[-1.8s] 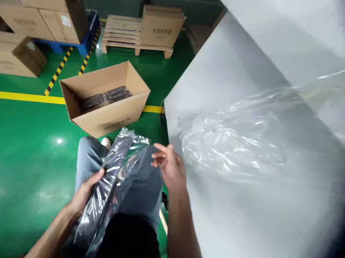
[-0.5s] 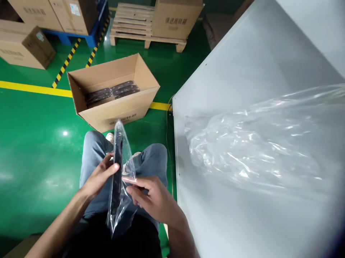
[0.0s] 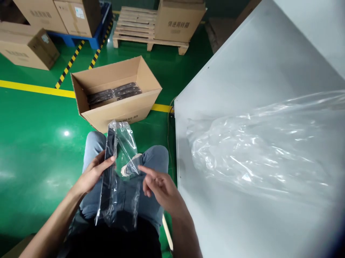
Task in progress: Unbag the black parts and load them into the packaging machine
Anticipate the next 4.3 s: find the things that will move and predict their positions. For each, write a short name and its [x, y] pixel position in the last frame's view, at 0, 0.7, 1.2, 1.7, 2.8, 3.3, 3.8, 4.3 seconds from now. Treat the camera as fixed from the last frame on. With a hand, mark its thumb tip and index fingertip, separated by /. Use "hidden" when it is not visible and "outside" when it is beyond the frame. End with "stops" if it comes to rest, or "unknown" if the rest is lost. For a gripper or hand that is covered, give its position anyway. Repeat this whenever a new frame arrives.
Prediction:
long black plastic part: [108, 174] [109, 163] [107, 163] [106, 161] hidden hidden [126, 172] [127, 180]
small clear plastic bag: [121, 176] [121, 164] [120, 164] [118, 163] hidden hidden [140, 171] [144, 179]
left hand: [115, 155]/[115, 155] [110, 147]/[114, 148] [109, 145]/[113, 152] [106, 146]/[109, 149] unknown
right hand: [141, 174]/[134, 164] [129, 186]/[130, 194] [127, 185]/[127, 196] [129, 185]/[129, 195] [156, 195]/[165, 175] unknown

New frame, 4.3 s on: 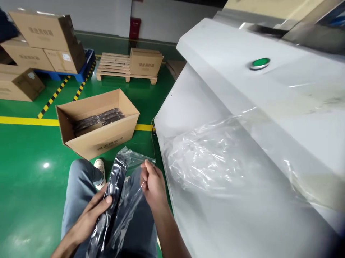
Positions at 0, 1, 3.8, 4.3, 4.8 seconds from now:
long black plastic part: [109, 206] [90, 181] hidden hidden [294, 0]
small clear plastic bag: [125, 201] [121, 170] hidden hidden hidden
left hand: [109, 192]/[110, 186] [91, 157]/[105, 158] unknown
right hand: [144, 155]/[140, 166] [131, 189]/[134, 197] unknown

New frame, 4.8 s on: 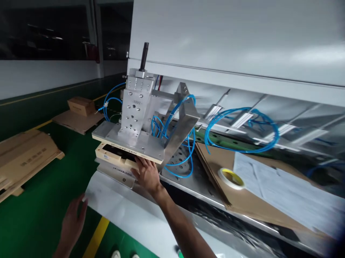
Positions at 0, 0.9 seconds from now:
left hand: [94, 184]/[91, 175] [106, 242]/[108, 218]
right hand: [131, 168]/[133, 157] outside

